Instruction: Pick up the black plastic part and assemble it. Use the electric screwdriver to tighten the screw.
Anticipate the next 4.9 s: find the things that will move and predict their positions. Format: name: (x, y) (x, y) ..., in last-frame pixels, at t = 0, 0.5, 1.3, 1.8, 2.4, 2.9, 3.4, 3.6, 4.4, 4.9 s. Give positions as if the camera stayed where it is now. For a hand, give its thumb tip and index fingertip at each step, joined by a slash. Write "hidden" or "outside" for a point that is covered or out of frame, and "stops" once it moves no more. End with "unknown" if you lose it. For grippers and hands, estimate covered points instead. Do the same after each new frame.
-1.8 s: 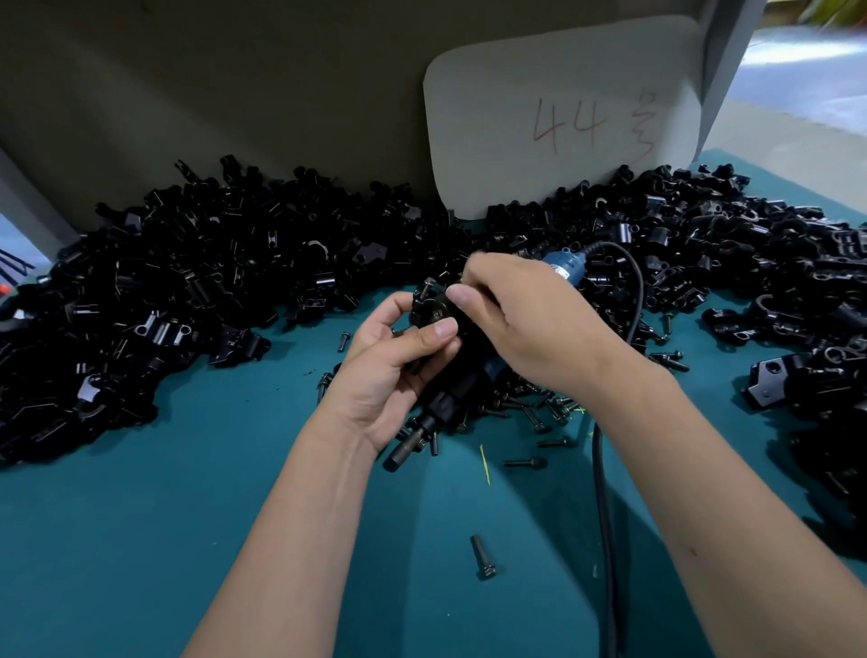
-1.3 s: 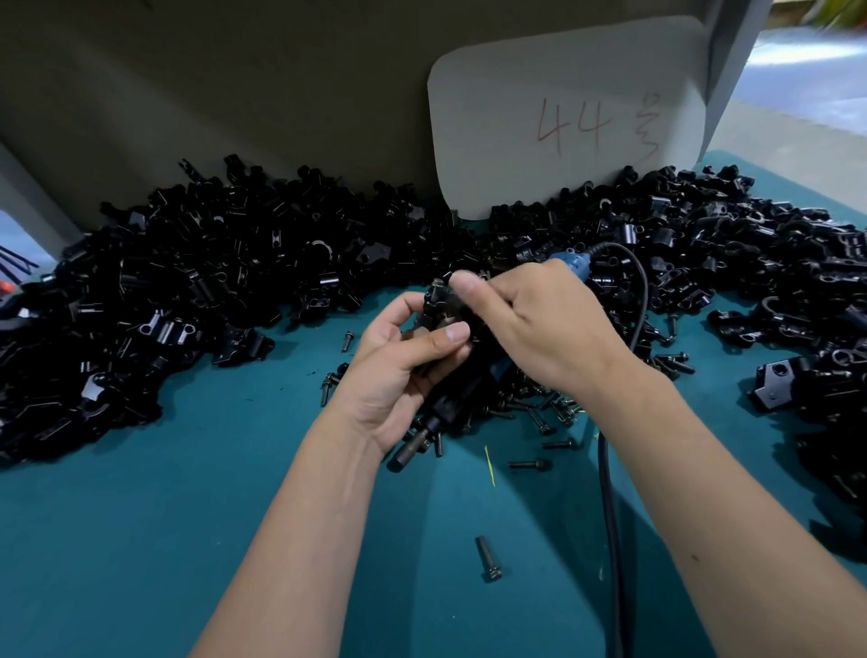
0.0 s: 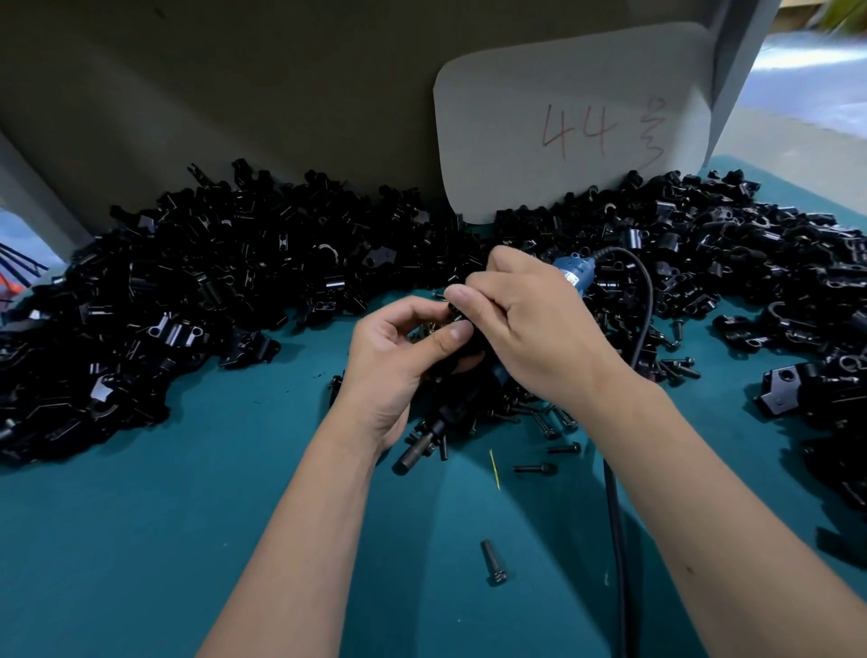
blue electric screwdriver: (499, 372) (499, 372) (499, 372) (499, 372) (499, 372) (499, 372) (497, 340) (516, 334) (667, 224) (682, 235)
black plastic clamp assembly: (454, 326) (448, 328) (452, 328) (448, 323) (445, 311) (431, 307) (411, 331) (405, 336) (443, 333) (441, 331)
left hand: (471, 329)/(461, 314) (454, 332)/(448, 322) (471, 336)/(461, 317) (444, 316)/(446, 309) (439, 306)/(438, 295) (448, 284)/(445, 318) (408, 295)/(411, 330) (403, 294)/(411, 323) (479, 322)/(454, 322) (468, 313)/(457, 326)
right hand: (455, 278)/(478, 322) (454, 298)/(472, 330) (458, 292)/(491, 338) (467, 284)/(502, 326) (443, 311)/(467, 311) (436, 322)/(456, 308) (461, 324)/(542, 299) (491, 324)/(557, 293) (692, 115)/(665, 158) (697, 124)/(716, 158)

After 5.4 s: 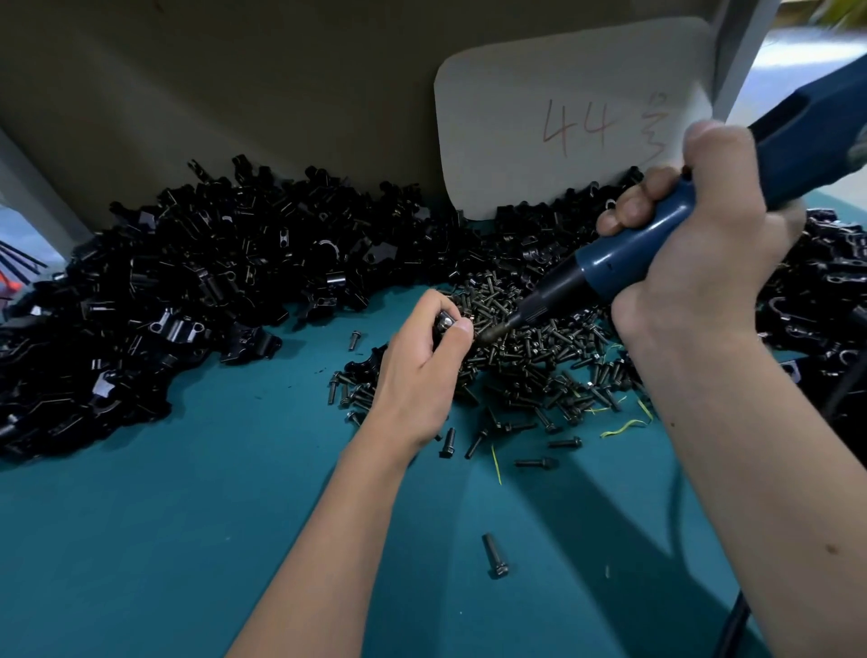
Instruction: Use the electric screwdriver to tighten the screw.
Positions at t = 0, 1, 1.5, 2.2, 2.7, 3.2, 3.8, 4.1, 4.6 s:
blue electric screwdriver: (671, 224) (656, 232) (657, 230) (661, 224) hidden hidden (710, 248) (706, 247) (702, 251)
black plastic clamp assembly: (444, 330) (441, 338) (446, 339) (443, 336) hidden hidden (467, 343) (470, 347) (474, 349)
right hand: (668, 144)/(702, 161) (634, 178)/(663, 201) (639, 180)/(675, 206) (656, 129)/(673, 173) unknown

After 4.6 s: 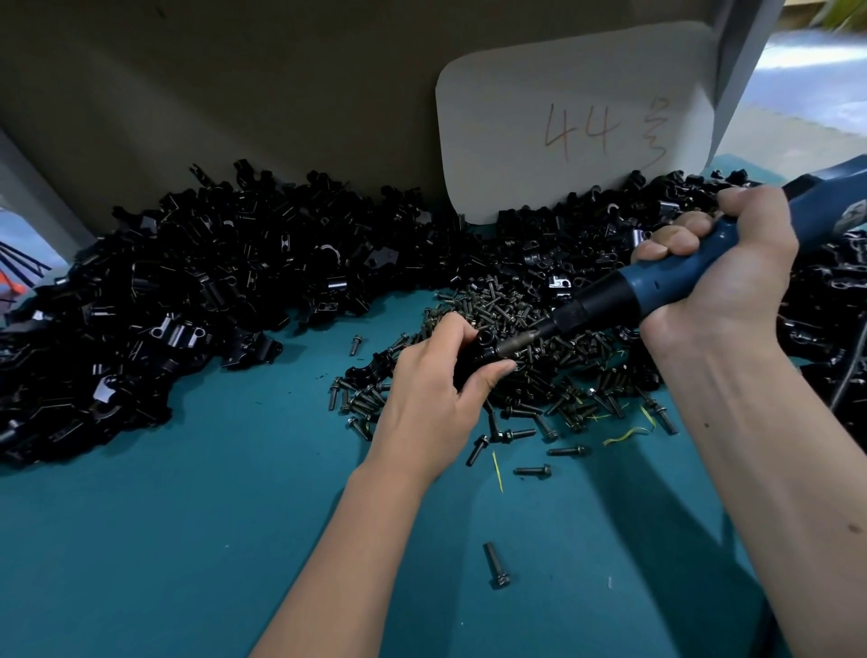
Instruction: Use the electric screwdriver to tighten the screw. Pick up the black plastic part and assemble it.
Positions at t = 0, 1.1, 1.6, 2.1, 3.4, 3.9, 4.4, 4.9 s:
blue electric screwdriver: (704, 258) (695, 274) (689, 260) (681, 249) (493, 352) stops
black plastic clamp assembly: (475, 355) (476, 354) (453, 349) (436, 333) (440, 313) (820, 343) outside hidden
left hand: (509, 357)/(473, 360) (501, 356)/(469, 349) (496, 348)/(456, 345) (437, 310)/(423, 352) (427, 295)/(433, 309) (863, 366)/(850, 340) (797, 336)/outside (649, 323)/(697, 313)
right hand: (703, 198)/(713, 224) (691, 222)/(706, 239) (696, 189)/(707, 216) (711, 159)/(687, 199) (502, 289)/(530, 316) (821, 286)/(837, 320) outside/(866, 264) (783, 323)/(769, 320)

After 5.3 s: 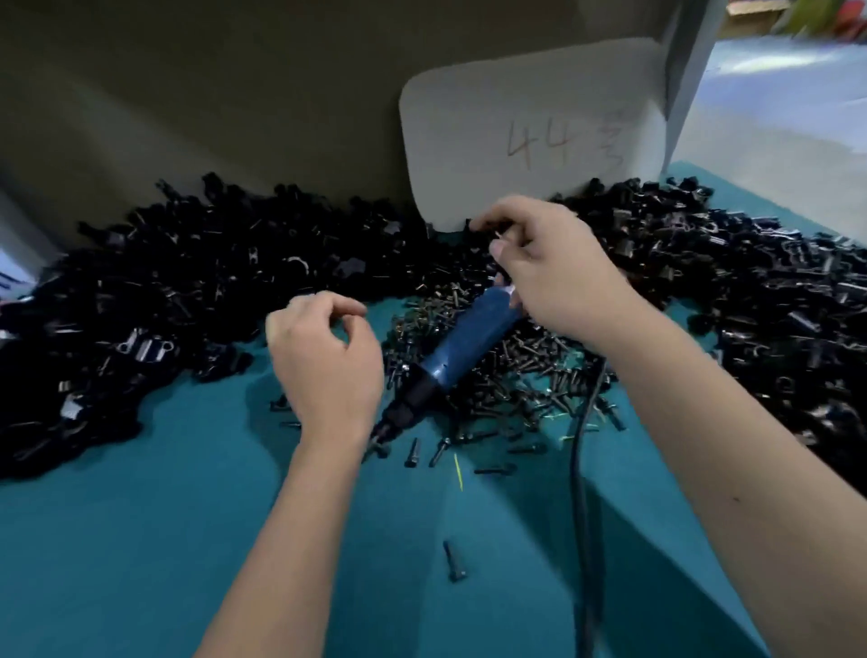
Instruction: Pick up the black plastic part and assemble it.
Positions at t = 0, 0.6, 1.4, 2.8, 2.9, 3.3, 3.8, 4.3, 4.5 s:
black plastic clamp body: hidden (267, 331) (399, 309) (430, 307) (429, 305) (406, 301) (381, 312) (394, 318) (389, 317)
small black clamp cap: (499, 233) (402, 278) (449, 272) (441, 292) (438, 290) (412, 286) (387, 291) (401, 296) (396, 295)
left hand: (344, 321)/(365, 312) (288, 313)/(268, 309) (370, 290)/(419, 282) (442, 314)/(429, 286) (440, 311)/(428, 286) (411, 300)/(403, 289) (377, 294)/(376, 293) (393, 297)/(390, 298) (390, 298)/(386, 298)
right hand: (500, 240)/(475, 236) (397, 292)/(388, 269) (459, 283)/(438, 240) (454, 314)/(438, 278) (450, 313)/(437, 275) (452, 342)/(454, 335) (435, 455)/(415, 439) (498, 383)/(491, 397) (506, 404)/(495, 436)

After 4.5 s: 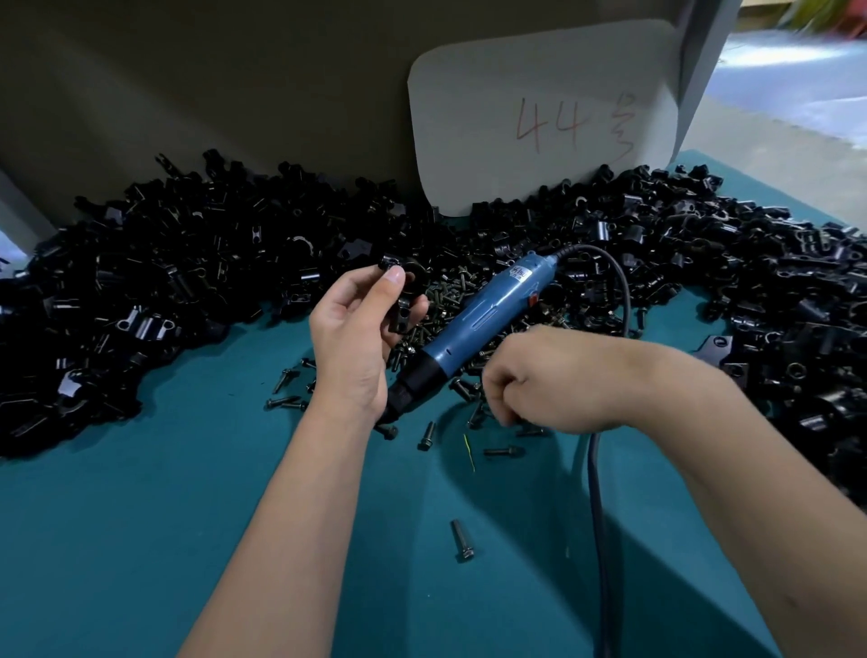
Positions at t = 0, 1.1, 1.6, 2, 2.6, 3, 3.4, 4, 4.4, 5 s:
black plastic clamp body: (400, 297) (425, 300) (438, 295) (446, 297) (443, 299) (426, 288) (440, 287) stops
small black clamp cap: (408, 274) (435, 280) (450, 277) (456, 278) (446, 278) (434, 268) (447, 262) stops
metal screw: hidden (438, 274) (433, 272) (427, 268) (419, 261) (413, 257) (427, 255) stops
metal screw: hidden hidden (493, 273) (460, 272) (445, 278) (456, 291) hidden hidden hidden hidden
left hand: (401, 277)/(397, 277) (423, 287)/(425, 289) (431, 291)/(427, 287) (446, 297)/(441, 289) (443, 297)/(437, 292) (418, 280)/(419, 273) (430, 277)/(432, 270) (437, 279)/(437, 276) (435, 279)/(437, 277) (432, 280)/(427, 281)
right hand: (518, 386)/(507, 418) (451, 271)/(453, 279) (512, 273)/(482, 250) (460, 245)/(460, 242) (445, 259)/(453, 253) (459, 255)/(441, 247) (462, 244)/(465, 258) (455, 254)/(469, 269) (470, 244)/(459, 256) (465, 251)/(457, 256)

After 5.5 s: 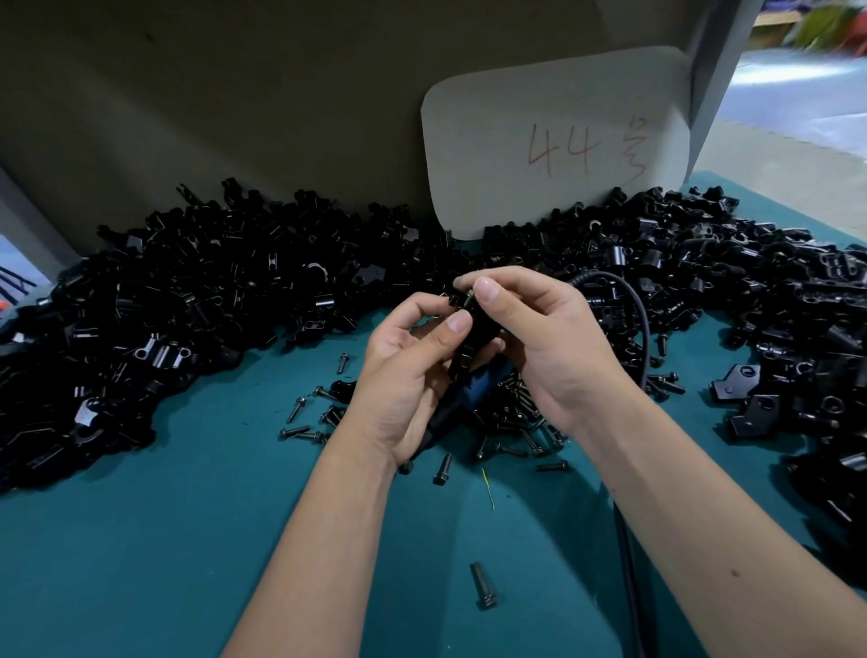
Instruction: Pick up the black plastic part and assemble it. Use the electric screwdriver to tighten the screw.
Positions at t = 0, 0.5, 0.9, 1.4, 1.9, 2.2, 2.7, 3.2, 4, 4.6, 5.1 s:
blue electric screwdriver: (482, 377) (482, 377) (482, 377) (482, 377) (482, 377) (482, 377) (482, 377) (479, 369) (548, 264) (635, 234) (630, 229)
black plastic clamp body: (469, 330) (468, 333) (468, 335) (473, 336) (473, 336) (443, 319) (423, 323) (377, 330) (394, 350) (432, 356) (436, 357)
small black clamp cap: (471, 304) (467, 304) (466, 305) (459, 302) (452, 299) (448, 297) (432, 309) (384, 314) (405, 336) hidden hidden
left hand: (470, 320)/(462, 314) (471, 322)/(460, 317) (475, 325)/(462, 317) (479, 326)/(468, 320) (478, 325)/(467, 321) (437, 310)/(436, 306) (426, 291)/(437, 311) (375, 301)/(372, 323) (396, 315)/(394, 341) (450, 337)/(440, 361) (459, 342)/(449, 368)
right hand: (475, 289)/(461, 288) (463, 288)/(452, 285) (467, 284)/(454, 287) (459, 289)/(471, 304) (458, 291)/(469, 308) (465, 296)/(460, 283) (424, 330)/(425, 300) (497, 283)/(536, 318) (572, 218)/(558, 230) (637, 158)/(653, 193) (628, 170)/(642, 193)

